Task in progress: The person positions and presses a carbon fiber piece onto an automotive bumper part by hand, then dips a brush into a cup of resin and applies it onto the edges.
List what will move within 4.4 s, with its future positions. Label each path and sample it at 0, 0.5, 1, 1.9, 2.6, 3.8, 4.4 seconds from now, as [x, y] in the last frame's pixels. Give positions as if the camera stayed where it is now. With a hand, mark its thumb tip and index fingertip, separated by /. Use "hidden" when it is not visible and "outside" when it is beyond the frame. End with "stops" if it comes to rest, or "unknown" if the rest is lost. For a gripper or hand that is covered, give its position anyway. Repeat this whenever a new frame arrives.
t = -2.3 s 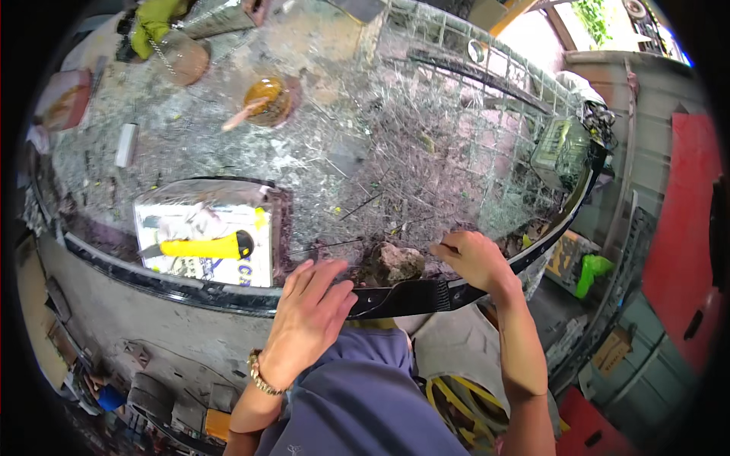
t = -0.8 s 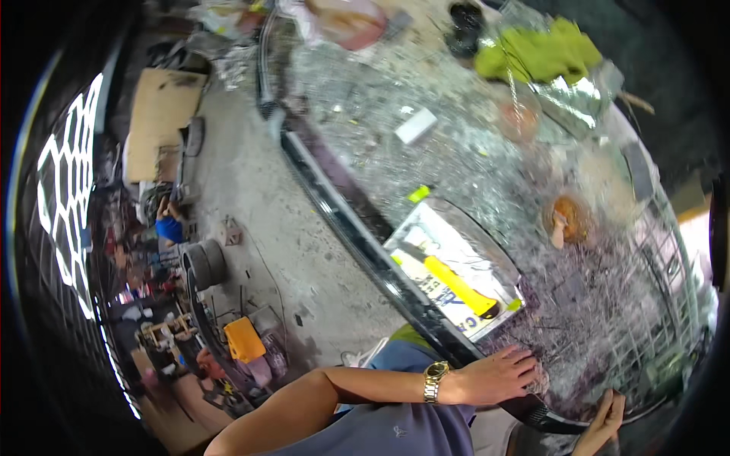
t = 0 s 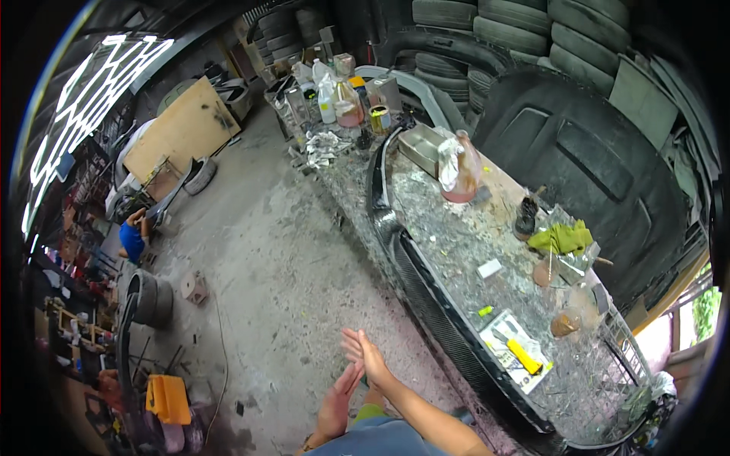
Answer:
left hand: [331, 384]/[354, 361] [161, 213]/[185, 174] [244, 141]/[274, 117] [352, 174]/[355, 175] [380, 197]/[386, 199] [396, 191]/[402, 197] [395, 202]/[395, 207]
right hand: [360, 330]/[345, 326] [253, 341]/[244, 351] [257, 290]/[254, 294] [406, 223]/[405, 215] [399, 223]/[392, 212] [410, 207]/[413, 209] [399, 207]/[402, 215]

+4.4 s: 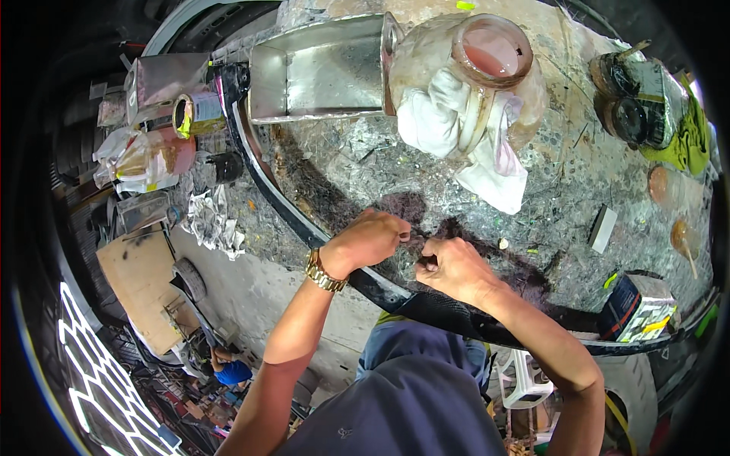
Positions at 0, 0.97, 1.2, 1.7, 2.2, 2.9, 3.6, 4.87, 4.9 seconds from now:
small gray stone: [425, 262] [421, 246] [431, 264] [430, 264] [430, 267] [440, 268] [451, 273] [429, 235] [428, 234]
left hand: [394, 234]/[400, 235] [398, 221]/[400, 218] [424, 236]/[425, 236] [423, 236]/[432, 229] [423, 240]/[442, 214] [436, 242]/[453, 214] [435, 243]/[441, 216] [437, 245]/[424, 222] [440, 243]/[425, 222]
right hand: [420, 264]/[432, 259] [419, 262]/[422, 230] [443, 279]/[447, 248] [446, 277]/[434, 242] [449, 278]/[441, 242] [453, 281]/[444, 248] [451, 267]/[468, 249] [473, 227]/[475, 215] [472, 237]/[472, 217]

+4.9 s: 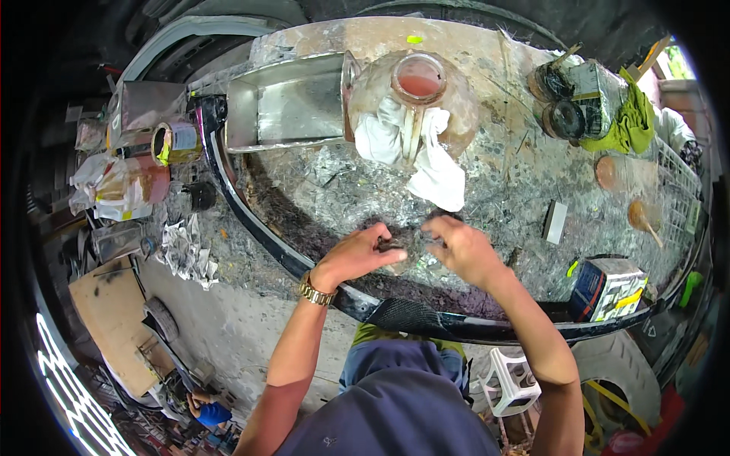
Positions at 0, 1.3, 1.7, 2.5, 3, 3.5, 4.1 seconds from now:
small gray stone: [391, 247] [407, 284] [409, 286] [401, 285] [399, 285] [389, 281] [385, 274]
left hand: [402, 253]/[387, 237] [385, 278]/[391, 263] [386, 280]/[395, 259] [384, 286]/[391, 266] [384, 286]/[390, 264] [378, 274]/[381, 254] [356, 268]/[361, 250]
right hand: [431, 245]/[430, 228] [425, 286]/[400, 260] [429, 294]/[400, 270] [426, 281]/[397, 270] [418, 288]/[389, 264] [409, 289]/[392, 262] [394, 277]/[391, 261]

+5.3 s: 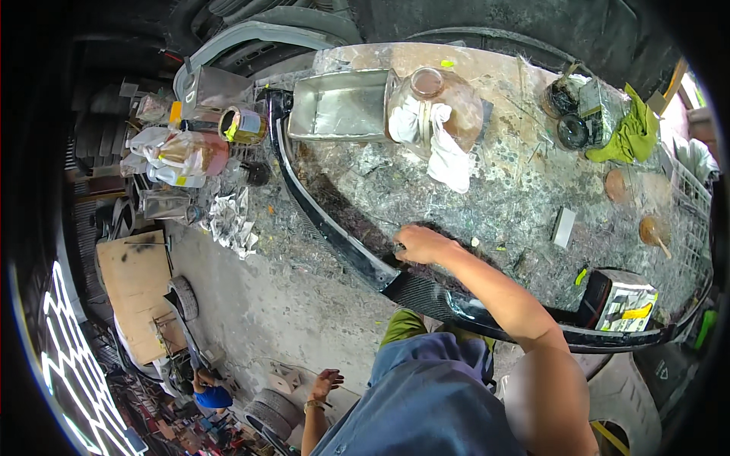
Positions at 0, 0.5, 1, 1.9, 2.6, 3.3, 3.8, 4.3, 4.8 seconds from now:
small white rectangular block: [563, 227] [563, 227] [563, 227] [563, 227] [483, 242] [431, 278] [428, 272] [436, 266] [429, 280]
small gray stone: [400, 247] [404, 253] [420, 260] [465, 255] hidden hidden hidden hidden hidden
left hand: [336, 370]/[339, 368] [329, 345]/[332, 342] [337, 351]/[339, 349] [333, 333]/[336, 331] [334, 324]/[336, 328] [329, 310]/[332, 316] [402, 276]/[399, 272] [408, 259]/[411, 252] [418, 266]/[412, 268]
right hand: [399, 256]/[398, 243] [415, 264]/[397, 242] [434, 270]/[415, 252] [471, 252]/[466, 242] [494, 263]/[496, 243] [448, 282]/[444, 276] [447, 284]/[445, 268] [448, 276]/[447, 257] [442, 280]/[443, 274]

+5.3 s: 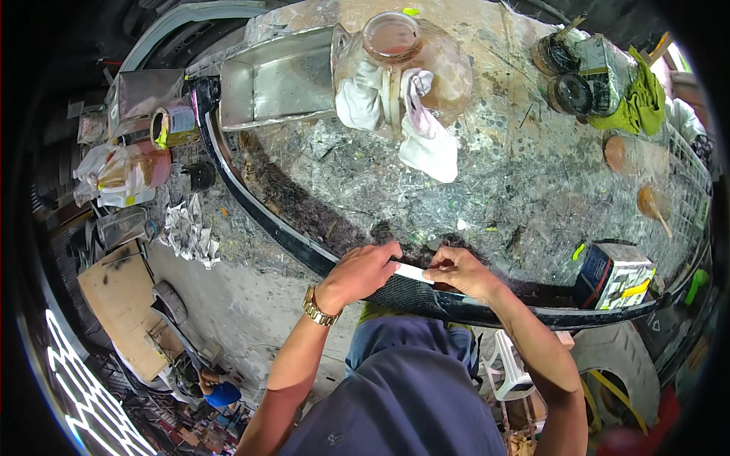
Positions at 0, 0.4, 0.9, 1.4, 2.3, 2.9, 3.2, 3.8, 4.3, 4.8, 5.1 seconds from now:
left hand: [397, 262]/[394, 252] [399, 262]/[398, 260] [398, 264]/[396, 262] [400, 267]/[396, 261] [354, 262]/[367, 244] [364, 275]/[375, 267] [369, 278]/[375, 274] [370, 280]/[373, 277] [371, 278]/[374, 274] [370, 267]/[379, 256] [389, 258]/[392, 241]
right hand: [424, 272]/[430, 269] [423, 272]/[430, 268] [425, 280]/[428, 274] [427, 275]/[431, 268] [482, 286]/[480, 281] [428, 271]/[429, 273] [426, 275]/[426, 281] [430, 281]/[426, 279] [426, 276]/[423, 280] [463, 251]/[462, 252] [501, 268]/[490, 261]

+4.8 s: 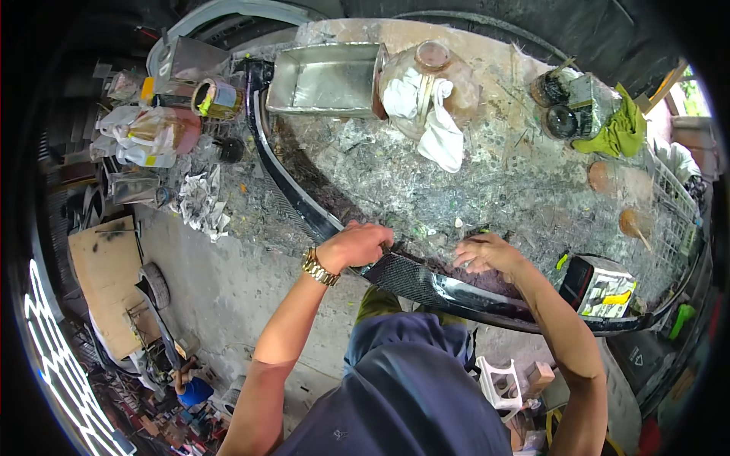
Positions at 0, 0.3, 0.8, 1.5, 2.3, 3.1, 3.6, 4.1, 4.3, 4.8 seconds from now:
left hand: [376, 249]/[385, 242] [395, 242]/[398, 229] [333, 306]/[336, 309] unknown
right hand: [459, 243]/[458, 249] [491, 252]/[482, 249] [478, 365]/[474, 352] [413, 387]/[408, 382] [491, 413]/[489, 403] [484, 419]/[482, 419] [527, 383]/[527, 380] [569, 377]/[569, 375] [560, 371]/[559, 368] [560, 383]/[561, 379]

